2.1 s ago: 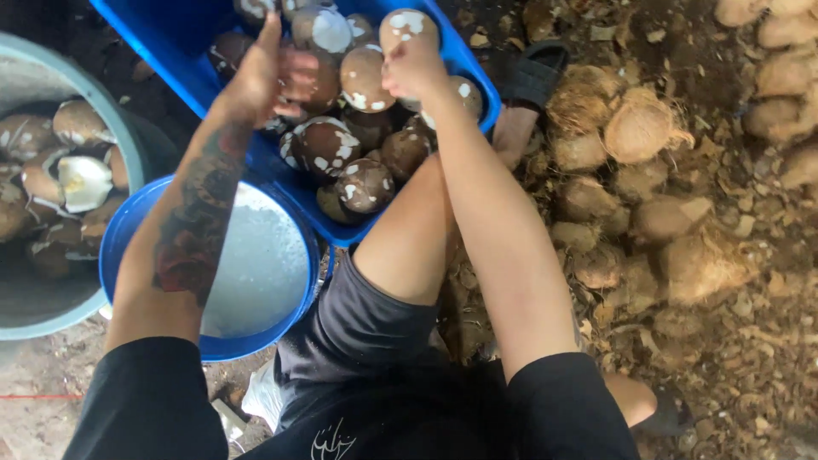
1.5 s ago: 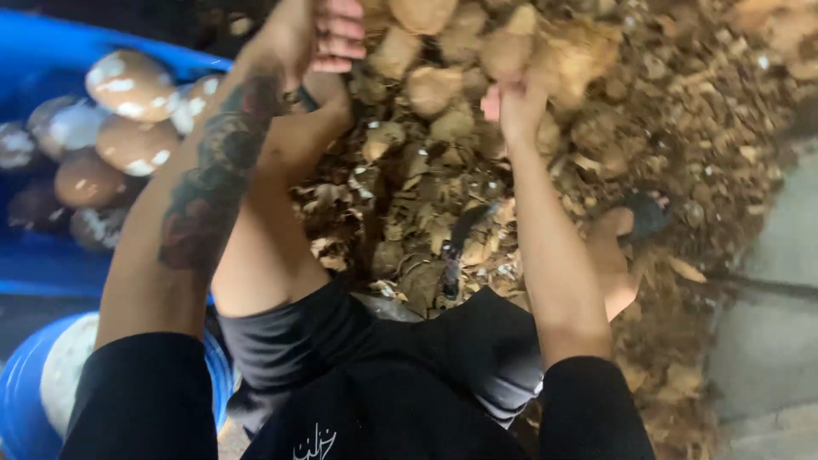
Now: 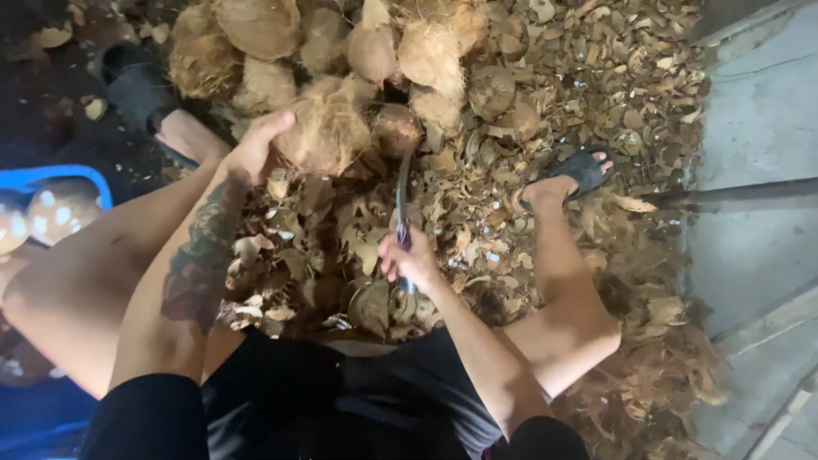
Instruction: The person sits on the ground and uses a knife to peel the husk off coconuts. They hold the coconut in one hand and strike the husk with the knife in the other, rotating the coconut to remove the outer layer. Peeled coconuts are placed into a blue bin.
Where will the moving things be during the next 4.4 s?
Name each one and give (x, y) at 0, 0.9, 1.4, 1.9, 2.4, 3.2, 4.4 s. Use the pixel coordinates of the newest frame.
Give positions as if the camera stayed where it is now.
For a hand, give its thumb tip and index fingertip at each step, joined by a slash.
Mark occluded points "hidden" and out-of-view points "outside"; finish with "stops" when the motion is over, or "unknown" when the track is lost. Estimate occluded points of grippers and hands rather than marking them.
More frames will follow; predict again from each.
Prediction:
brown coconut: (323, 128) (295, 211) (309, 205) (317, 207) (297, 198) (347, 263) (389, 237)
large curved knife: (403, 204) outside (551, 430) (426, 282) (390, 273) (405, 238) (405, 238)
left hand: (293, 112)/(299, 109) (261, 186)/(272, 187) (276, 186)/(289, 192) (276, 198)/(300, 195) (255, 183)/(283, 174) (326, 268)/(365, 229) (389, 267)/(384, 212)
right hand: (388, 250)/(385, 247) (371, 375)/(375, 371) (379, 377)/(380, 379) (382, 375)/(380, 384) (385, 311)/(389, 308) (341, 233)/(334, 245) (501, 194)/(469, 189)

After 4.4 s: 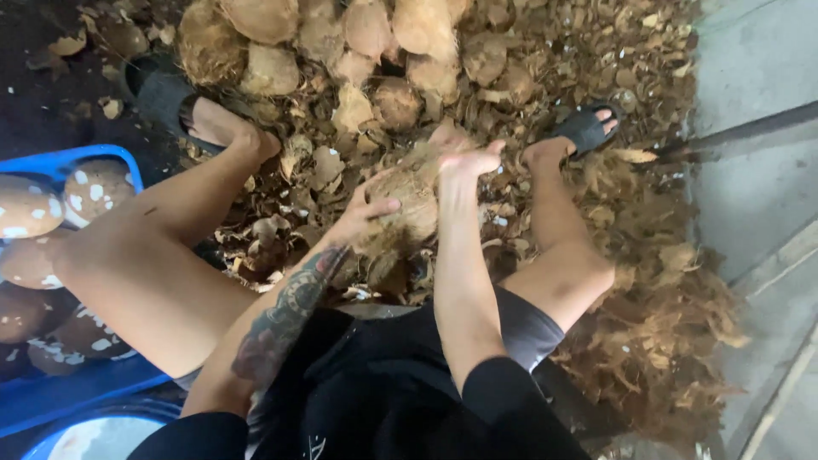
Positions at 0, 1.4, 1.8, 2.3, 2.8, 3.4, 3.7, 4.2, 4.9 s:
brown coconut: (401, 204) (412, 231) (385, 223) (381, 243) (363, 228) (369, 229) (361, 220) (323, 179) (331, 184)
bunch of torn husk fibers: hidden (468, 166) (494, 192) (483, 207) (491, 211) (503, 218) (634, 136) (619, 143) (571, 157)
left hand: (406, 212)/(396, 170) (405, 232)/(429, 185) (378, 183)/(391, 197) (357, 206)/(388, 213) (339, 199)/(372, 203) (342, 211)/(368, 221) (344, 201)/(364, 194) (300, 158)/(319, 155) (300, 160)/(326, 162)
right hand: (505, 140)/(474, 141) (557, 124)/(538, 139) (402, 204)/(415, 169) (489, 172)/(488, 171) (396, 251)/(389, 218) (475, 187)/(473, 201) (632, 145)/(644, 138) (580, 174)/(631, 152) (405, 244)/(407, 240)

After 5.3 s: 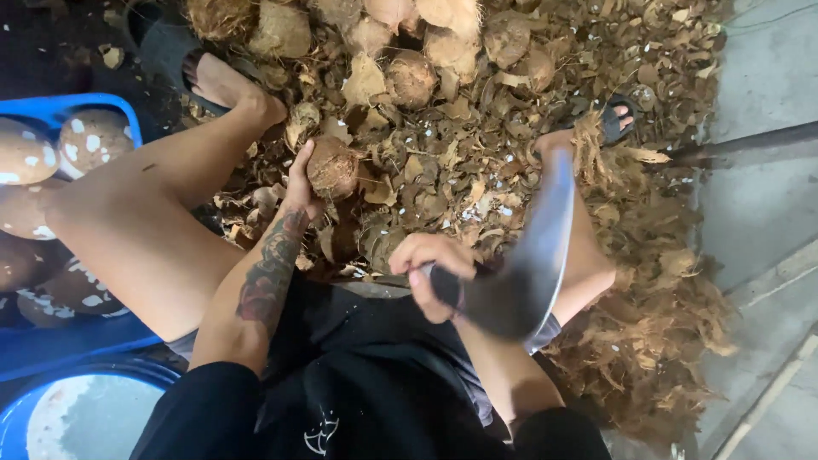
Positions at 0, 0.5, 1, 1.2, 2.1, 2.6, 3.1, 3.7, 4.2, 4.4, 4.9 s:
large curved knife: (521, 275) (465, 234) (418, 233) (496, 334) (393, 218) (402, 252) (374, 224) (383, 218) (477, 290) (404, 237) (380, 224)
left hand: (310, 138)/(333, 147) (331, 144)/(327, 145) (322, 136)/(334, 139) (327, 140)/(327, 146) (336, 142)/(342, 149) (316, 132)/(336, 139) (314, 137)/(331, 146) (305, 137)/(329, 139) (309, 138)/(330, 146) (316, 142)/(334, 146) (304, 147)/(327, 141)
right hand: (403, 268)/(406, 271) (386, 288)/(392, 294) (402, 273)/(404, 272) (394, 276)/(397, 269) (379, 280)/(387, 292) (385, 268)/(389, 276) (381, 273)/(386, 272) (388, 266)/(390, 270) (397, 256)/(398, 255) (391, 265)/(395, 271) (383, 266)/(385, 271)

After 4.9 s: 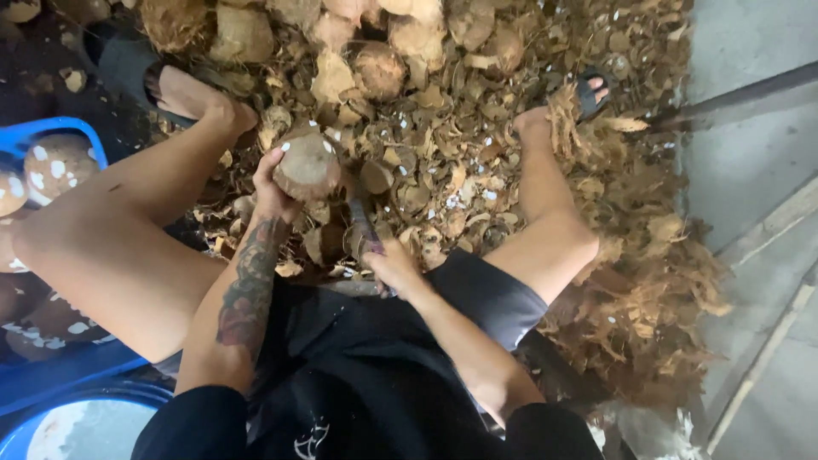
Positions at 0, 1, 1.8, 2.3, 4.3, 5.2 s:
large curved knife: (360, 215) (520, 310) (362, 215) (486, 329) (385, 237) (486, 249)
left hand: (279, 146)/(303, 138) (293, 149)/(312, 154) (286, 144)/(310, 142) (285, 157)/(297, 141) (276, 137)/(297, 140) (293, 137)/(298, 139)
right hand: (372, 257)/(376, 263) (385, 262)/(387, 267) (368, 266)/(376, 281) (377, 266)/(381, 272) (370, 253)/(373, 256) (371, 253)/(375, 259)

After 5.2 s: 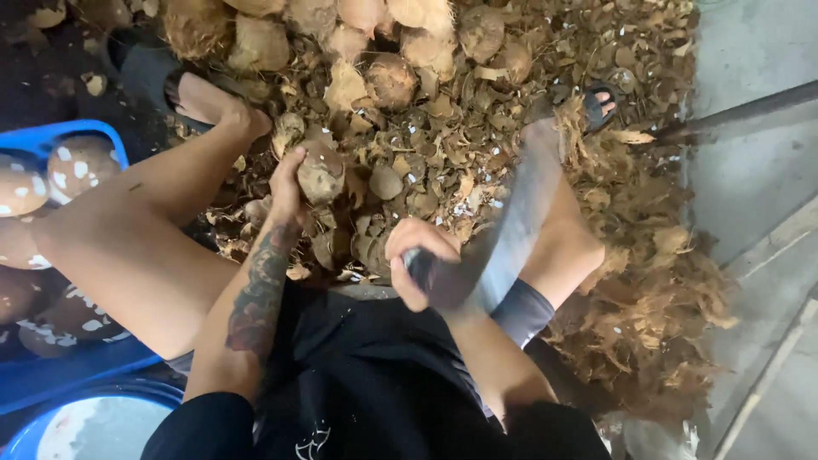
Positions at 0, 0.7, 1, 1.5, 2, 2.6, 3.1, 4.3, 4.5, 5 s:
brown coconut: (320, 174) (321, 177) (316, 165) (322, 177) (313, 175) (322, 176) (309, 181) (324, 178) (316, 194) (321, 190)
large curved knife: (492, 256) (471, 295) (384, 191) (378, 230) (359, 220) (369, 204) (481, 291) (415, 251) (390, 235) (369, 227)
left hand: (303, 143)/(307, 145) (302, 145)/(318, 159) (288, 140)/(315, 138) (299, 148)/(323, 148) (282, 152)/(313, 149) (303, 154)/(325, 159) (284, 157)/(303, 158) (304, 161)/(320, 160) (289, 174)/(318, 144) (295, 147)/(307, 159)
right hand: (378, 258)/(382, 263) (384, 260)/(388, 263) (388, 265)/(390, 264) (378, 274)/(381, 284) (378, 274)/(385, 275) (374, 263)/(390, 282) (380, 264)/(387, 272) (378, 260)/(385, 265) (387, 266)/(390, 279) (370, 267)/(374, 278)

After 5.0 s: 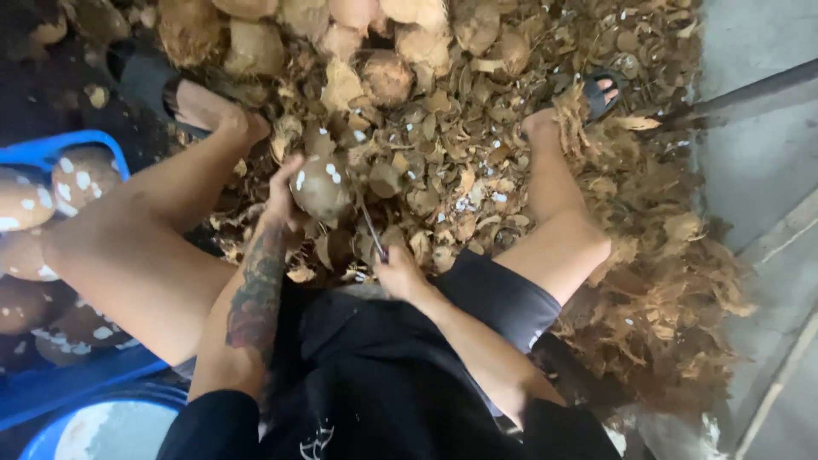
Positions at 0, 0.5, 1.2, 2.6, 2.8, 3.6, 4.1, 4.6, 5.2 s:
brown coconut: (321, 185) (312, 168) (311, 167) (315, 164) (312, 165) (319, 166) (314, 172) (315, 172) (315, 166)
large curved knife: (369, 221) (361, 199) (389, 212) (389, 222) (436, 165) (414, 250) (447, 266) (418, 170) (413, 177)
left hand: (292, 143)/(306, 156) (288, 147)/(307, 148) (282, 143)/(310, 144) (278, 141)/(305, 139) (287, 138)/(304, 142) (295, 140)/(301, 146) (299, 135)/(309, 149) (289, 144)/(314, 149) (288, 139)/(313, 144)
right hand: (371, 261)/(376, 272) (369, 261)/(371, 272) (361, 260)/(362, 261) (385, 250)/(386, 251) (387, 240)/(395, 246) (387, 256)/(393, 258) (383, 251)/(389, 255) (375, 231)/(379, 254) (373, 239)/(377, 244)

